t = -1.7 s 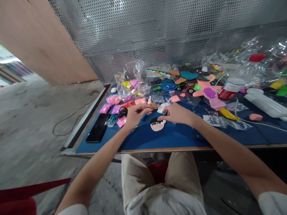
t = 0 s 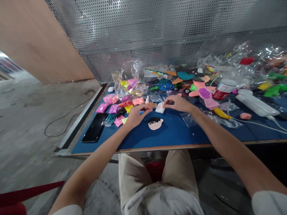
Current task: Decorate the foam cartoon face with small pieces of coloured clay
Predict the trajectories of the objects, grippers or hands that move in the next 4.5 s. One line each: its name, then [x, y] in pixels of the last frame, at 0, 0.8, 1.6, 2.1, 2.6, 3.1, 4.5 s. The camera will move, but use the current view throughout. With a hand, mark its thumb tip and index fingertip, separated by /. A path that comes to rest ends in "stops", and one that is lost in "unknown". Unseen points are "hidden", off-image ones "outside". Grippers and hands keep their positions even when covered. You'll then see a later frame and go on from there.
small red clay lump: hidden hidden [162, 104] [159, 102] [170, 107] stops
left hand: [152, 110]/[152, 111] [158, 107]/[160, 107] [155, 104]/[156, 104] [159, 100]/[160, 107] [152, 102]/[150, 105] [148, 109]/[147, 112] [145, 107]/[147, 109]
right hand: [163, 107]/[164, 107] [166, 103]/[165, 104] [162, 101]/[160, 105] [157, 104]/[154, 102] [163, 99]/[162, 100] [157, 113]/[154, 114] [157, 129]/[153, 119]

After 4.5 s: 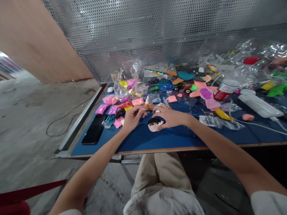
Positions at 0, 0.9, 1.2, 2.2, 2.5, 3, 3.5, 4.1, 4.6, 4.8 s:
foam cartoon face with black hair: [155, 124] [154, 91] [154, 94] [155, 93] [160, 91] [160, 92] [159, 93] [156, 96] stops
left hand: [145, 108]/[147, 111] [137, 91]/[139, 90] [141, 92]/[143, 96] [150, 98]/[149, 101] [143, 95]/[144, 92] [146, 98]/[146, 98] [151, 102]/[150, 100] [152, 103]/[151, 103] stops
right hand: [157, 130]/[153, 120] [156, 88]/[156, 89] [156, 89]/[156, 91] [161, 83]/[151, 85] [176, 82]/[159, 82] [176, 82]/[159, 82] [175, 82]/[157, 84] [172, 84]/[154, 87] [169, 86]/[152, 87] [168, 85]/[152, 87]

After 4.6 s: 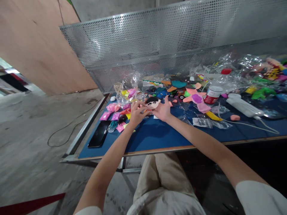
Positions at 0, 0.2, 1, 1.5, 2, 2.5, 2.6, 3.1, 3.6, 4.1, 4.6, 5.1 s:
left hand: [151, 111]/[149, 109] [150, 110]/[149, 109] [150, 110]/[148, 108] [148, 107]/[146, 106] [146, 106]/[148, 104] [149, 108]/[150, 108] [149, 108]/[150, 107] [150, 108]/[150, 106] [150, 107]/[149, 107] [150, 108]/[149, 107] [150, 108]/[144, 104] [151, 108]/[143, 103]
right hand: [164, 93]/[150, 95] [163, 93]/[149, 95] [161, 94]/[147, 96] [163, 94]/[149, 95] [158, 95]/[151, 93] stops

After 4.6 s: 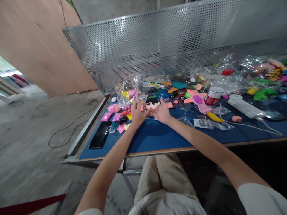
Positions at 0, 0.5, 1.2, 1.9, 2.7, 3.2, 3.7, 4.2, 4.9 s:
left hand: [151, 109]/[145, 105] [152, 109]/[144, 104] [147, 109]/[145, 109] [151, 107]/[151, 106] [151, 106]/[151, 108] [149, 106]/[148, 106] [146, 103]/[144, 104] [145, 103]/[145, 103] [145, 101]/[144, 105]
right hand: [158, 96]/[148, 99] [158, 96]/[147, 99] [159, 95]/[149, 99] [153, 96]/[148, 100] [152, 100]/[152, 100] [155, 96]/[150, 99] [153, 102]/[152, 101] [152, 102]/[153, 102] [151, 104]/[151, 102]

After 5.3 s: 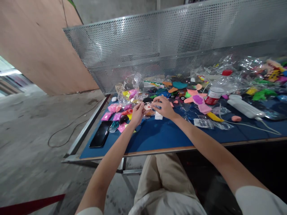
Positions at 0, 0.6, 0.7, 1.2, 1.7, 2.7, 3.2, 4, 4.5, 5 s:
foam cartoon face with black hair: [148, 104] [148, 104] [148, 104] [148, 104] [148, 104] [154, 125] stops
left hand: [146, 101]/[145, 105] [146, 101]/[145, 106] [146, 101]/[145, 106] [145, 101]/[144, 105] [145, 101]/[144, 106] [150, 105]/[149, 109] [153, 108]/[151, 111] [148, 107]/[151, 109] [155, 110]/[158, 110] [167, 113]/[168, 114]
right hand: [150, 106]/[149, 106] [149, 105]/[149, 106] [149, 104]/[149, 106] [156, 97]/[154, 96] [153, 101]/[153, 102] [152, 107]/[150, 106] [150, 110]/[151, 111] [167, 112]/[169, 113] [167, 106]/[167, 108] [169, 99]/[168, 100]

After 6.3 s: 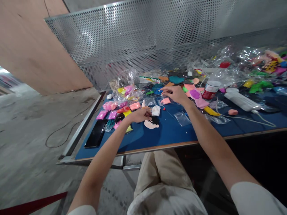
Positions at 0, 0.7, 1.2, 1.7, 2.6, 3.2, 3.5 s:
foam cartoon face with black hair: [152, 123] [145, 102] [145, 103] [145, 103] [145, 105] [151, 116] [152, 126]
left hand: [152, 119]/[152, 118] [142, 99]/[140, 99] [144, 100]/[141, 100] [145, 100]/[142, 100] [144, 100]/[142, 100] [152, 112]/[151, 111] [155, 122]/[151, 123]
right hand: [162, 93]/[159, 92] [150, 101]/[150, 102] [145, 107]/[146, 108] [145, 107]/[146, 108] [144, 108]/[147, 108] [153, 96]/[154, 97] [162, 100]/[160, 102]

